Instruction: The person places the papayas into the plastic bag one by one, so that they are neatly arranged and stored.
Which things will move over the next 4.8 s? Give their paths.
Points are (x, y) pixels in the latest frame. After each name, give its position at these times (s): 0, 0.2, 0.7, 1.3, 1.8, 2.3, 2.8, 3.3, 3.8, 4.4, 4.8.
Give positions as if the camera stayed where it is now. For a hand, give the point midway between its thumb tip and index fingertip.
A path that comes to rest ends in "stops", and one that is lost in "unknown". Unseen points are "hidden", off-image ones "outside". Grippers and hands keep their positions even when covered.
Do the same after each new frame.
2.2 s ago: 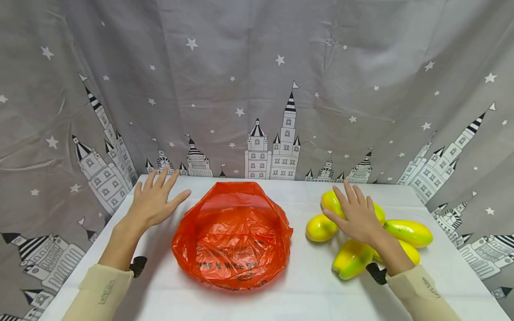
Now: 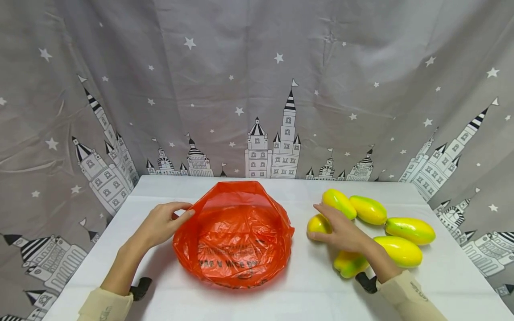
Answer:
yellow-green papaya: (320, 226) (320, 226) (320, 226) (319, 226) (319, 226) (319, 225) (318, 225) (320, 222) (318, 213) (308, 218) (300, 219)
right hand: (301, 219) (300, 221) (304, 226) (309, 224) (310, 222) (310, 224) (310, 223) (310, 220) (309, 209) (297, 216) (290, 216)

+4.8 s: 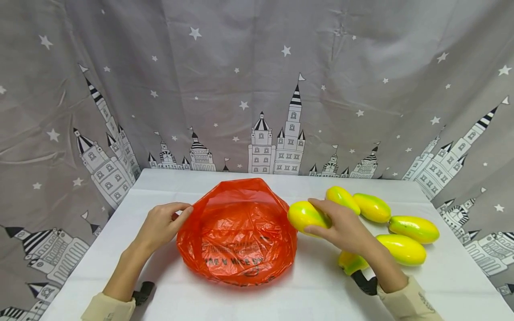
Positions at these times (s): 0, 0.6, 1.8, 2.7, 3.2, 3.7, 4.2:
yellow-green papaya: (308, 217) (289, 214) (254, 216) (228, 210) (224, 209) stops
right hand: (296, 214) (278, 212) (242, 213) (218, 207) stops

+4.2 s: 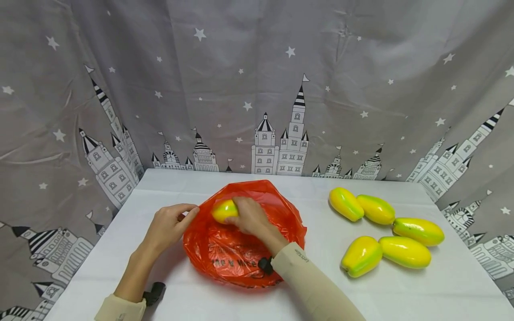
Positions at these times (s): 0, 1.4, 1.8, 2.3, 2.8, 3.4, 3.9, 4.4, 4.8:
right hand: (218, 210) (218, 211) (221, 210) (220, 216) (231, 221) (256, 225) (275, 226) (300, 232) (315, 234)

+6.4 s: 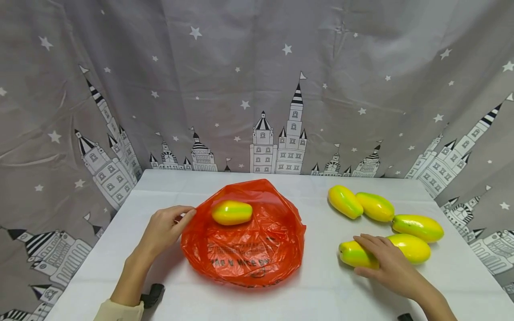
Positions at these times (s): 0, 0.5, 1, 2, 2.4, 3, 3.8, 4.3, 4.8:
yellow-green papaya: (359, 254) (359, 255) (358, 253) (358, 247) (356, 247) (351, 250) (342, 245) (334, 245) (319, 244)
right hand: (342, 251) (342, 251) (342, 251) (344, 243) (342, 241) (336, 242) (325, 237) (315, 233) (302, 235)

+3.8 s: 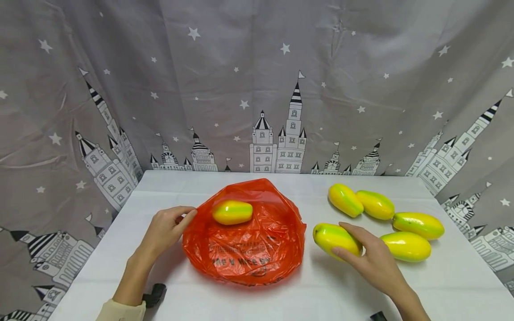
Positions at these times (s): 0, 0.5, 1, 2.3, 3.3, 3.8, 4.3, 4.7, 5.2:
yellow-green papaya: (337, 241) (327, 237) (314, 239) (281, 244) (260, 238) (241, 233) (235, 230) (227, 230) (227, 229)
right hand: (325, 235) (315, 232) (302, 234) (268, 239) (247, 231) (229, 226) (223, 223) (217, 224) (216, 223)

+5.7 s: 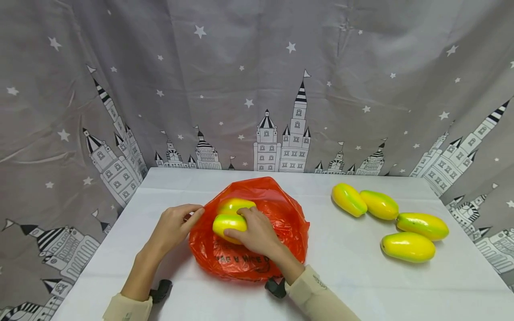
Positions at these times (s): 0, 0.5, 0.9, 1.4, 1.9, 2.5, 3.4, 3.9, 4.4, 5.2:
right hand: (221, 220) (221, 222) (220, 223) (223, 223) (224, 223) (224, 222) (241, 231) (250, 233) (265, 233) (284, 230)

